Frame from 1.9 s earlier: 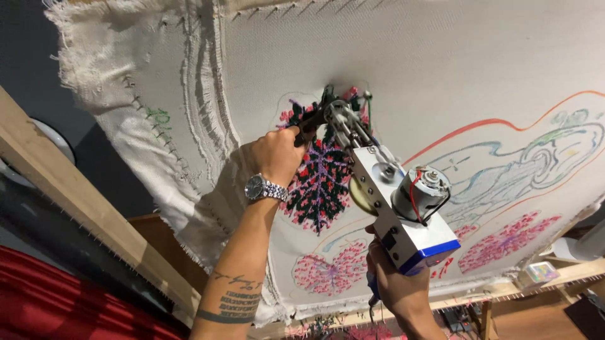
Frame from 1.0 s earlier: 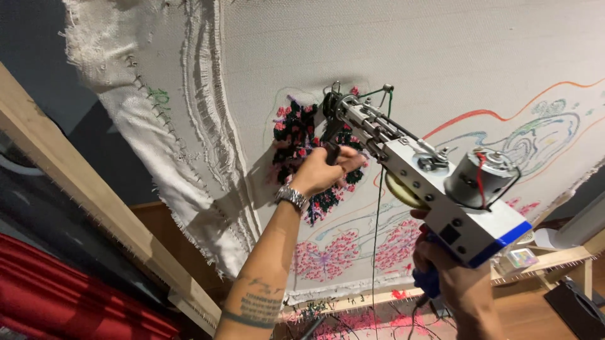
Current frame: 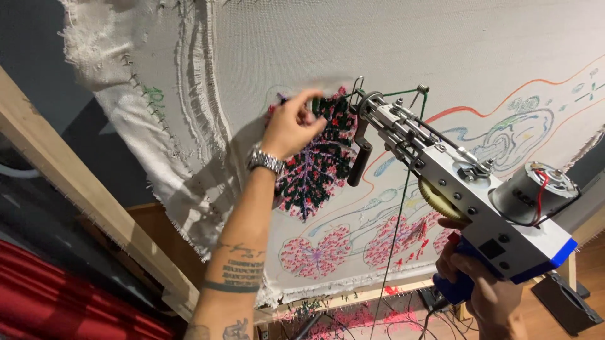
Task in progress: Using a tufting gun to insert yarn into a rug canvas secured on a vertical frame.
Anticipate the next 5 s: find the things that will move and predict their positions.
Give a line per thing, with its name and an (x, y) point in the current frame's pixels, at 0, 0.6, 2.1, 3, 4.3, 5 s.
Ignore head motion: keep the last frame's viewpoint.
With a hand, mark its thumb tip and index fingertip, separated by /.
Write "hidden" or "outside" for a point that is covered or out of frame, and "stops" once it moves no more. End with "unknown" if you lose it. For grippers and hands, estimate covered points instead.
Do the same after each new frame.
silver and blue tufting gun: (463, 196) (454, 205) (451, 200) (446, 189) (403, 183) (447, 183)
left hand: (326, 125)/(325, 98) (319, 91)/(318, 71) (381, 179)/(385, 183) (382, 177)/(381, 182) (357, 155)/(352, 152) (377, 170)/(382, 172)
right hand: (456, 261)/(445, 226) (446, 265)/(446, 246) (458, 259)/(455, 251) (447, 248)/(439, 227) (401, 235)/(396, 220) (454, 245)/(454, 231)

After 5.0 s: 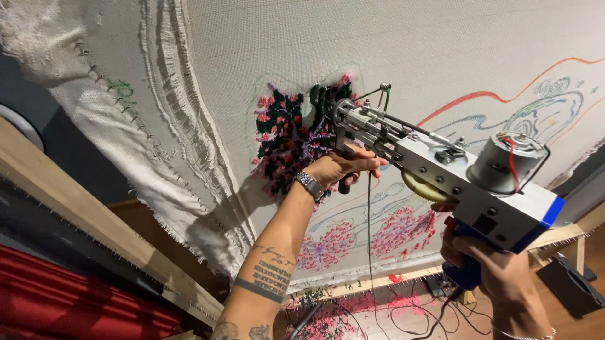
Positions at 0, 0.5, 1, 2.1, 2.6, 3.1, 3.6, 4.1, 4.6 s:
silver and blue tufting gun: (452, 179) (451, 189) (430, 184) (421, 177) (461, 185) (480, 198) (476, 201) (464, 201) (460, 201)
left hand: (379, 165)/(383, 166) (378, 180)/(380, 181) (371, 172)/(372, 174) (360, 155)/(350, 163) (378, 165)/(383, 163) (334, 126)/(326, 115) (313, 100)/(311, 95) (321, 104)/(316, 99) (313, 111)/(311, 110)
right hand: (458, 245)/(459, 230) (454, 251)/(453, 227) (433, 243)/(431, 223) (417, 238)/(417, 215) (463, 250)/(448, 221) (481, 266)/(466, 237) (476, 269)/(466, 242) (467, 269)/(456, 242) (464, 267)/(461, 249)

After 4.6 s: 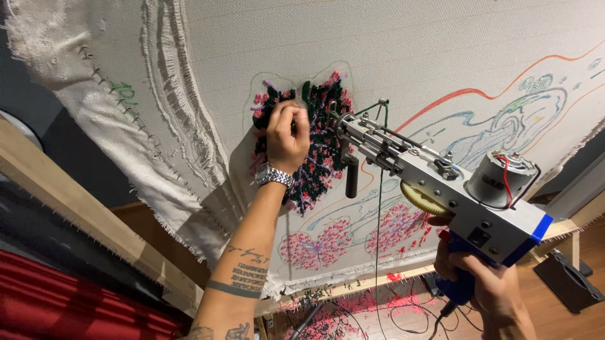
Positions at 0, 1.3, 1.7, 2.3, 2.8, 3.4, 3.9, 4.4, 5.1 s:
silver and blue tufting gun: (449, 192) (458, 187) (461, 186) (450, 176) (422, 173) (398, 186) (401, 194) (417, 205) (409, 200)
left hand: (303, 111)/(300, 109) (378, 166)/(382, 171) (384, 174)/(384, 176) (387, 163)/(383, 163) (373, 154)/(373, 157) (337, 154)/(327, 157) (338, 163)/(326, 165) (299, 136)/(309, 94) (305, 124)/(315, 85)
right hand: (455, 255)/(452, 237) (467, 251)/(447, 225) (470, 250)/(450, 225) (453, 241)/(436, 214) (420, 232)/(422, 209) (387, 236)/(378, 216) (396, 257)/(386, 234) (414, 268)/(405, 241) (407, 260)/(407, 245)

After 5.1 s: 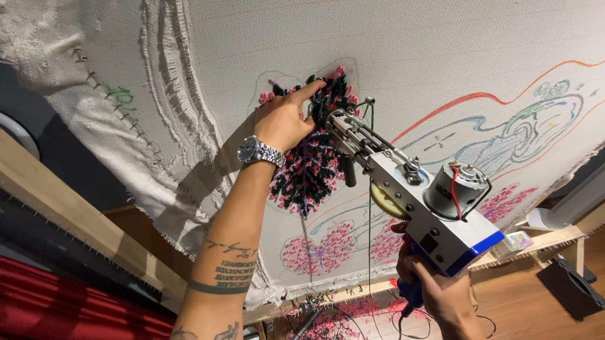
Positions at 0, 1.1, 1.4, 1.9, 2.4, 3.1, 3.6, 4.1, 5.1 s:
silver and blue tufting gun: (413, 198) (362, 190) (366, 183) (368, 185) (368, 184) (410, 195) (428, 208) (438, 214) (465, 186)
left hand: (310, 120)/(321, 81) (309, 107)/(316, 83) (302, 133)/(300, 135) (300, 148)/(282, 162) (290, 140)/(265, 144) (315, 151)/(300, 149) (303, 118)/(305, 85) (311, 127)/(302, 90) (381, 190)/(382, 188)
right hand: (410, 258)/(410, 243) (349, 246)/(351, 240) (352, 238)/(356, 225) (356, 235)/(357, 215) (355, 234)/(353, 221) (404, 253)/(400, 229) (425, 271)/(417, 240) (437, 278)/(427, 246) (486, 255)/(458, 227)

